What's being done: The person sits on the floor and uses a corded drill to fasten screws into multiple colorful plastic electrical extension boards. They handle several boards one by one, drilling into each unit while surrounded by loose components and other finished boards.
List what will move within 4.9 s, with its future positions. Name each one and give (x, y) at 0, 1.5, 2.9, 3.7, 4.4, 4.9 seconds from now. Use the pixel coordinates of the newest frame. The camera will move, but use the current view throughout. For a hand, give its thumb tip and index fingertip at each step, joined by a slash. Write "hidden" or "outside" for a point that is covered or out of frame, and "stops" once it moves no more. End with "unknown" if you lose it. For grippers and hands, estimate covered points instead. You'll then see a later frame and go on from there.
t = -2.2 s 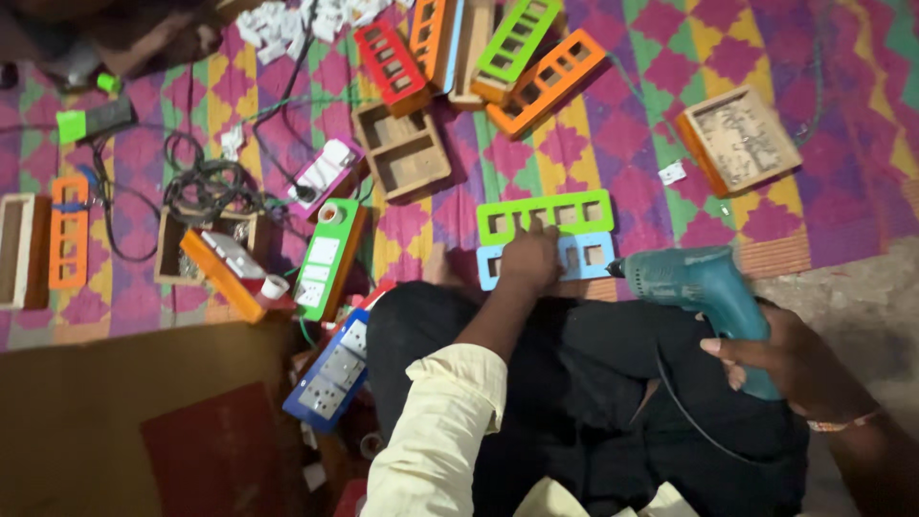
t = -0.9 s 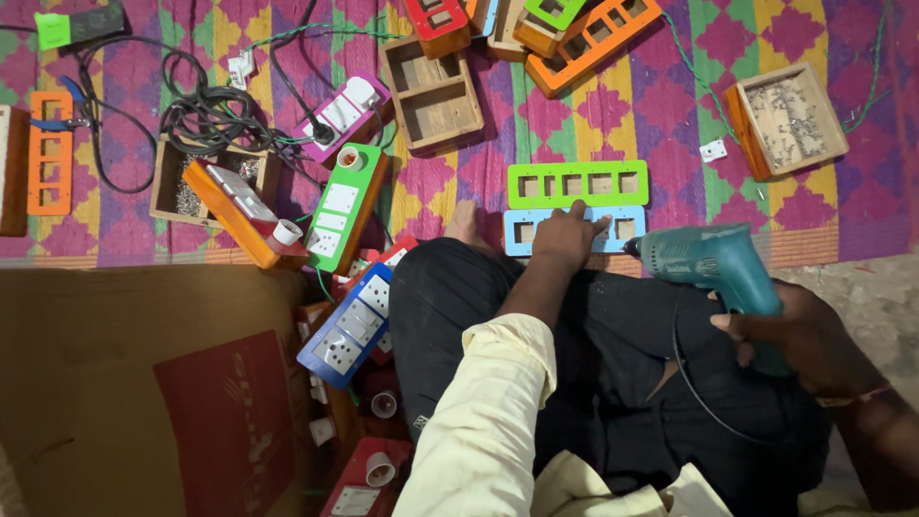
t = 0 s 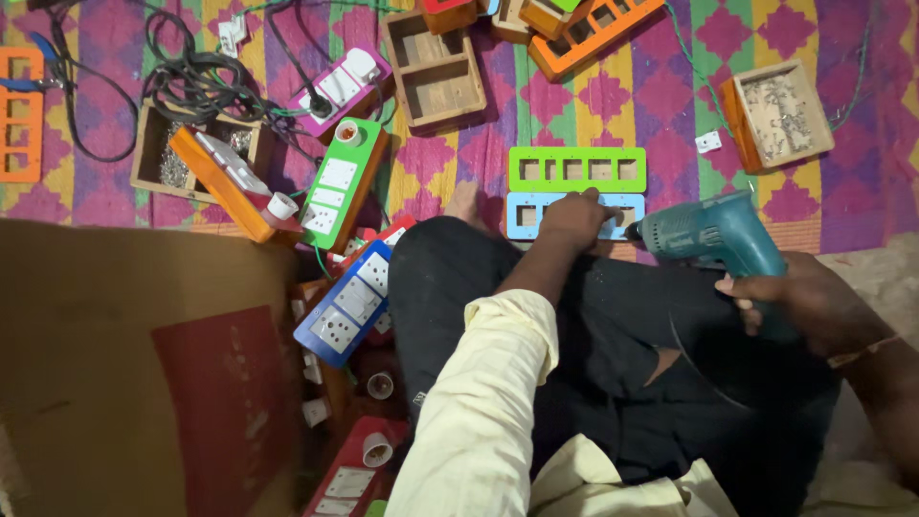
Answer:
teal corded drill: (721, 236) (728, 235) (721, 218) (714, 197) (723, 196) (802, 226)
left hand: (599, 229)/(614, 218) (566, 164)/(579, 155) (613, 228)/(613, 200) (611, 223)/(617, 198) (618, 219)/(624, 206) (615, 223)/(617, 212)
right hand: (722, 286)/(734, 293) (727, 289)/(726, 287) (718, 273)/(717, 264) (721, 253)/(729, 258) (732, 249)/(733, 249) (782, 306)/(777, 293)

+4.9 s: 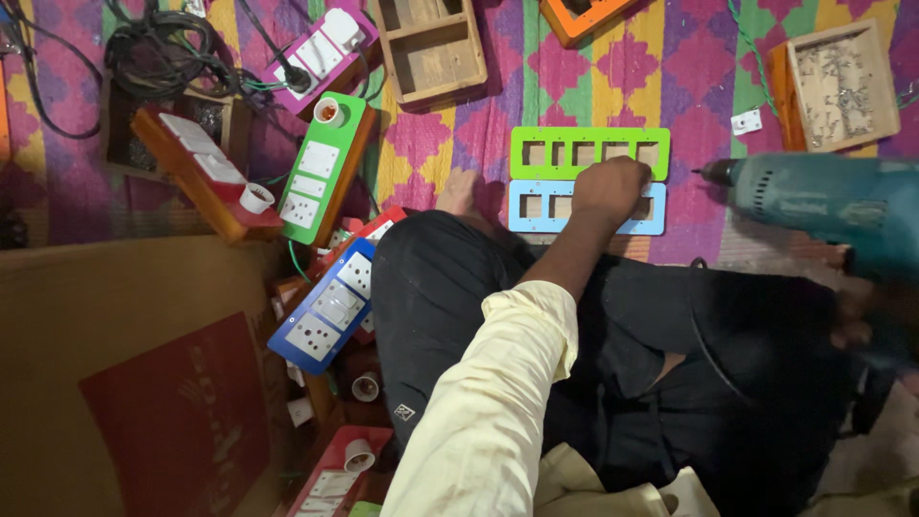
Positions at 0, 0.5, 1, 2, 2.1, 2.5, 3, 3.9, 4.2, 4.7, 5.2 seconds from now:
teal corded drill: (854, 208) (851, 246) (842, 270) (790, 252) (781, 249) (699, 257) (688, 249) (672, 243) (664, 230) (653, 207) (658, 199)
light blue extension board: (587, 207) (587, 207) (587, 207) (574, 193) (593, 193) (622, 196) (630, 196) (632, 195) (633, 190) (636, 190) (640, 194)
left hand: (637, 196)/(641, 184) (645, 198)/(643, 189) (649, 165)/(638, 165) (519, 187)/(502, 184) (537, 196)/(516, 189) (571, 207)/(547, 196) (569, 206)/(557, 198) (564, 201)/(560, 197) (564, 195)/(562, 192) (571, 194)/(568, 187) (572, 194)/(570, 191)
right hand: (818, 297)/(813, 281) (827, 323)/(822, 312) (815, 329)/(803, 315) (771, 315)/(755, 287) (759, 318)/(747, 288) (702, 326)/(692, 302) (693, 312)/(688, 298) (679, 304)/(698, 314) (673, 295)/(702, 308) (658, 269)/(683, 269) (673, 268)/(715, 270)

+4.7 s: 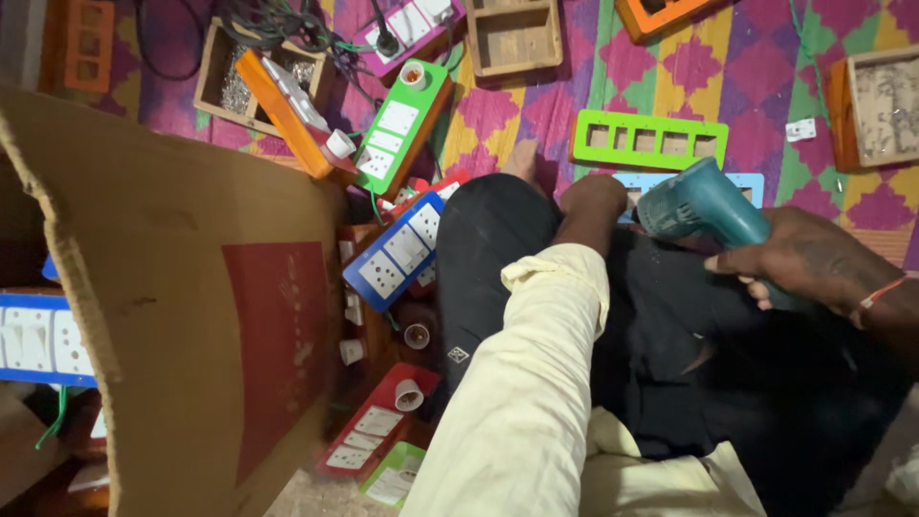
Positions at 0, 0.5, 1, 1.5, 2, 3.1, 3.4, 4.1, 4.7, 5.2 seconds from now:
teal corded drill: (707, 204) (710, 199) (750, 210) (805, 237) (806, 274) (826, 270) (763, 224) (735, 176) (736, 174) (731, 152)
light blue extension board: (681, 195) (684, 200) (680, 199) (674, 196) (658, 191) (664, 192) (655, 193) (665, 205) (667, 206) (676, 206)
left hand: (615, 195)/(610, 189) (615, 196)/(612, 193) (613, 194)/(610, 190) (622, 198)/(620, 193) (614, 211)/(602, 213) (602, 120)/(598, 140) (594, 165)/(576, 170) (611, 190)/(595, 185) stops
right hand: (706, 264)/(729, 266) (718, 265)/(759, 273) (748, 267)/(761, 261) (790, 288)/(779, 274) (800, 323)/(782, 305) (813, 326)/(788, 301) (760, 282)/(752, 272) (738, 231)/(737, 234) (739, 231)/(743, 243) (745, 206)/(761, 227)

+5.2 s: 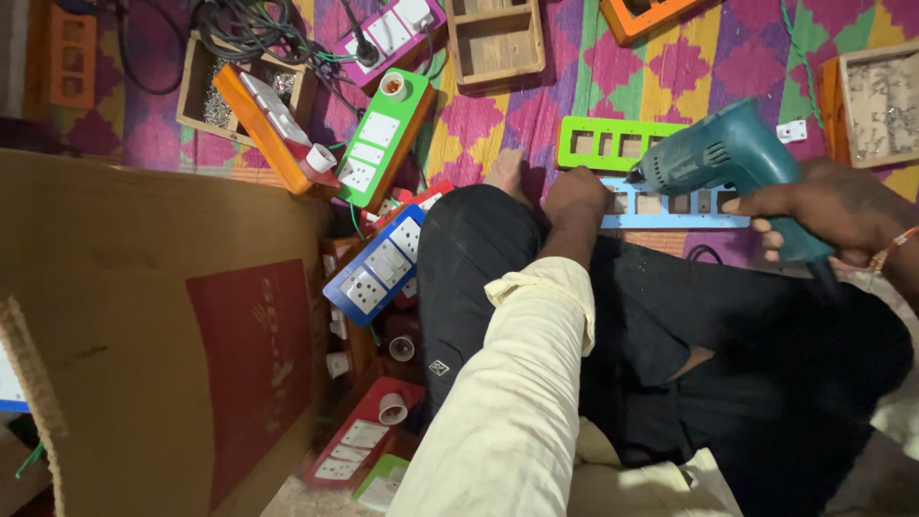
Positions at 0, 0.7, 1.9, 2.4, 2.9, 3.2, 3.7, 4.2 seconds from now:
teal corded drill: (722, 151) (752, 158) (855, 296) (848, 302) (810, 298) (804, 296) (823, 292) (862, 281)
light blue extension board: (669, 205) (671, 203) (672, 199) (672, 199) (672, 199) (672, 199) (672, 199) (653, 188)
left hand: (606, 190)/(588, 183) (604, 184)/(591, 181) (593, 169)/(584, 161) (583, 109)/(584, 128) (784, 54)/(788, 75) (853, 41)/(830, 62) (629, 186)/(627, 169) (609, 219)/(629, 190)
right hand: (736, 206)/(753, 228) (758, 209)/(758, 212) (853, 367)/(807, 334) (849, 378)/(796, 333) (803, 367)/(766, 324) (794, 363)/(762, 321) (814, 364)/(775, 319) (847, 346)/(805, 311)

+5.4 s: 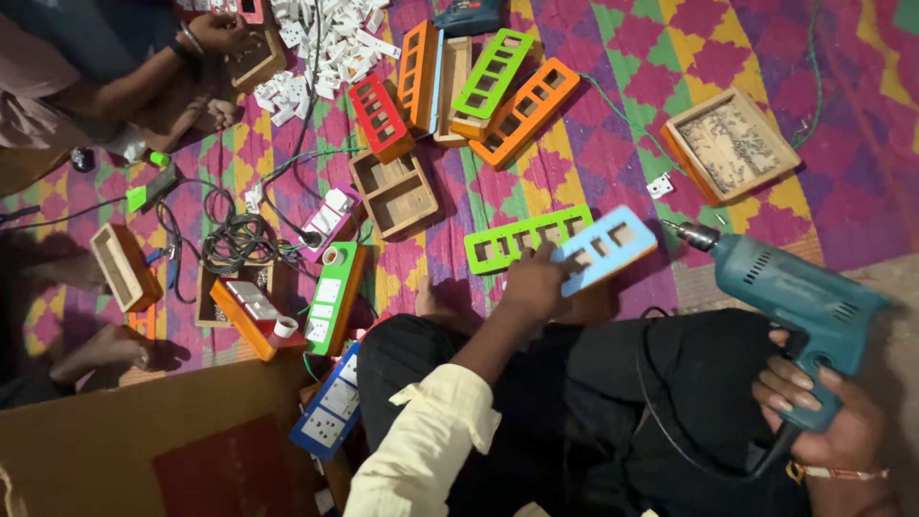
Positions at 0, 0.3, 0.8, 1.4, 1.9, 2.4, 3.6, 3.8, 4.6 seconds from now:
teal corded drill: (807, 302) (808, 313) (817, 336) (759, 301) (711, 310) (716, 311) (708, 273) (725, 270) (799, 297)
light blue extension board: (596, 253) (518, 145) (441, 80) (438, 130) stops
lime green extension board: (528, 238) (528, 238) (528, 238) (544, 254) (561, 286) (564, 287) (572, 284) (570, 283) (560, 277)
left hand: (566, 302)/(578, 263) (507, 200)/(491, 154) (456, 130)/(414, 64) (542, 280)/(539, 234) (564, 286)/(566, 258) (571, 278)/(572, 256) (587, 268)/(586, 252) (586, 271)/(585, 254) (617, 286)/(620, 274)
right hand: (829, 379)/(780, 349) (823, 387)/(775, 360) (833, 414)/(783, 378) (755, 368)/(734, 337) (714, 374)/(705, 351) (721, 375)/(711, 352) (720, 325)/(728, 326) (739, 326)/(737, 317) (823, 370)/(780, 349)

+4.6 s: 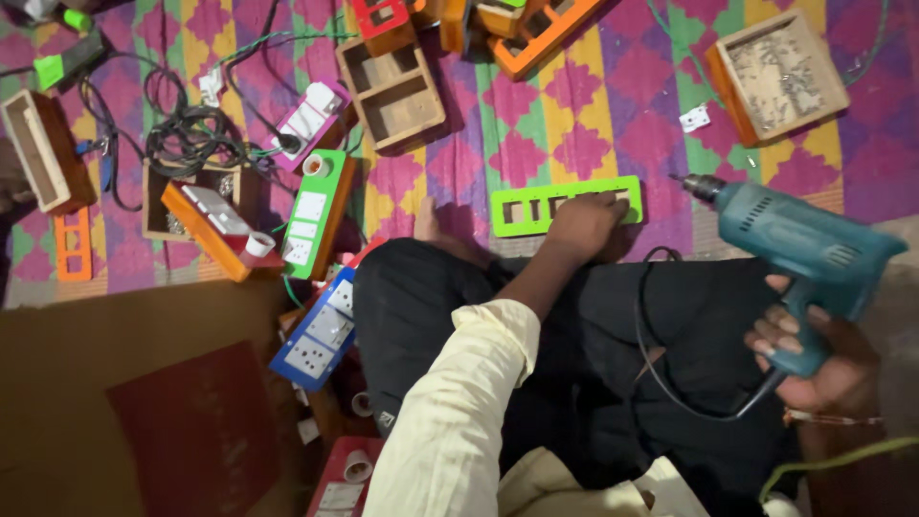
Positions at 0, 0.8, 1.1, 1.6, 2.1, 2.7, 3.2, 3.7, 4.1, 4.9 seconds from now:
teal corded drill: (811, 244) (810, 252) (793, 248) (739, 251) (742, 252) (711, 225) (725, 232) (749, 208) stops
lime green extension board: (567, 207) (555, 212) (558, 209) (569, 206) (573, 206) (577, 205) (589, 205) stops
left hand: (617, 222)/(621, 211) (605, 231)/(602, 216) (601, 222)/(595, 214) (591, 214)/(587, 210) (592, 211)/(588, 211) (596, 214)/(596, 213) (613, 216)/(611, 215) stops
right hand: (821, 317)/(779, 295) (809, 331)/(772, 300) (788, 317)/(758, 291) (735, 319)/(721, 290) (738, 322)/(726, 293) (721, 293)/(737, 289) (744, 291)/(756, 286) (754, 271)/(759, 262) (758, 269)/(765, 259) (761, 272)/(768, 263)

